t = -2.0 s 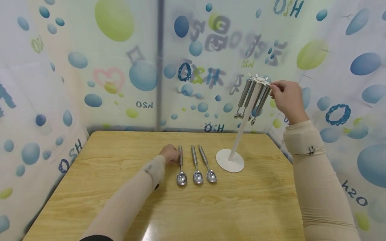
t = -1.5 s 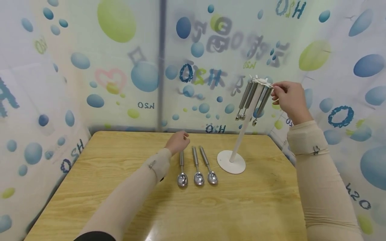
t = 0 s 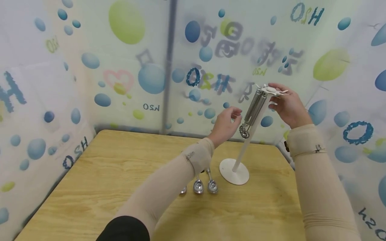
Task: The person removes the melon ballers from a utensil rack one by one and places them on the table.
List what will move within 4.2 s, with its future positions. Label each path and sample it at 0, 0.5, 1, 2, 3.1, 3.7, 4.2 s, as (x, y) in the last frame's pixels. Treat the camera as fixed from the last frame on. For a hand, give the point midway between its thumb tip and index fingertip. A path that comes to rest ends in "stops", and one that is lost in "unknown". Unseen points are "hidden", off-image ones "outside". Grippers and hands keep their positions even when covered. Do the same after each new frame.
steel melon baller: (251, 112) (251, 112) (252, 112) (251, 109) (247, 111) (240, 113) (224, 115)
left hand: (238, 114) (246, 112) (249, 112) (248, 110) (250, 108) (241, 111) (226, 112)
right hand: (267, 86) (277, 86) (281, 84) (274, 86) stops

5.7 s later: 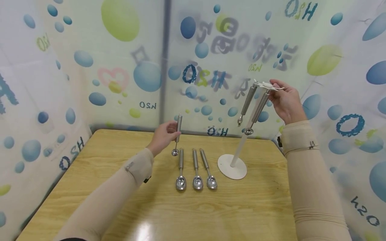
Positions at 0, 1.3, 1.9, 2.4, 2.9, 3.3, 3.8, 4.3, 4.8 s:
steel melon baller: (178, 135) (164, 164) (164, 167) (165, 167) (178, 159) stops
left hand: (178, 129) (164, 157) (163, 161) (163, 159) (171, 142) (217, 128) (254, 110) (265, 105) (263, 105)

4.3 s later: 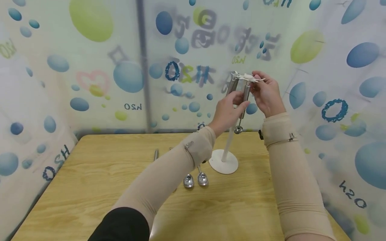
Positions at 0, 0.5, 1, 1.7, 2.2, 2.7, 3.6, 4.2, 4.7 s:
steel melon baller: (243, 108) (238, 109) (236, 109) (236, 108) (229, 107) (208, 112) (172, 125) (151, 136) (141, 148)
left hand: (245, 97) (242, 96) (240, 96) (239, 95) (231, 97) (210, 104) (173, 115) (151, 124) (141, 137)
right hand: (250, 73) (252, 72) (258, 72) (255, 77) stops

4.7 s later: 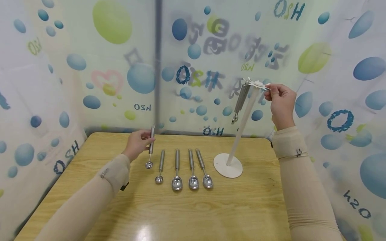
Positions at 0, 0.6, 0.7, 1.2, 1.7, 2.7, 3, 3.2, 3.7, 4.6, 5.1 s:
steel melon baller: (151, 147) (145, 156) (145, 155) (144, 160) (146, 162) (147, 164) (153, 152) stops
left hand: (151, 137) (148, 147) (148, 147) (148, 152) (149, 156) (149, 153) (152, 141) (162, 136) (191, 125) (228, 112) (235, 103)
right hand: (266, 85) (265, 85) (265, 85) (265, 85) (265, 85) (265, 85) (264, 84) (264, 84) (262, 83) (259, 81) (258, 81)

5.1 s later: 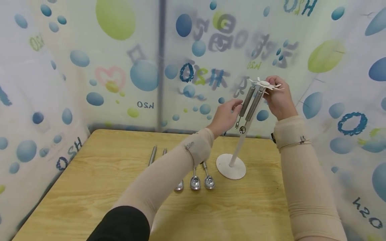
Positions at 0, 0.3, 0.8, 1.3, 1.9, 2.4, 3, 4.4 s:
steel melon baller: (244, 107) (247, 107) (243, 107) (243, 107) (241, 108) (239, 109) (224, 111) (184, 124)
left hand: (240, 103) (245, 105) (241, 104) (241, 103) (242, 103) (239, 104) (224, 109) (183, 120)
right hand: (265, 80) (264, 80) (267, 79) (275, 81) (272, 83) stops

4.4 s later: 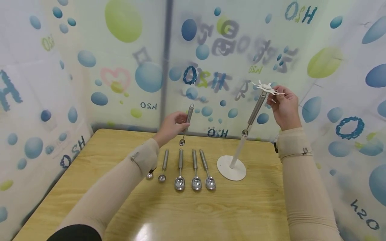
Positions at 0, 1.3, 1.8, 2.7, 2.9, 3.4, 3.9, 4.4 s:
steel melon baller: (188, 125) (150, 146) (143, 157) (139, 162) stops
left hand: (186, 121) (146, 139) (139, 150) (136, 156) (134, 153) (155, 139) (192, 128) (227, 114)

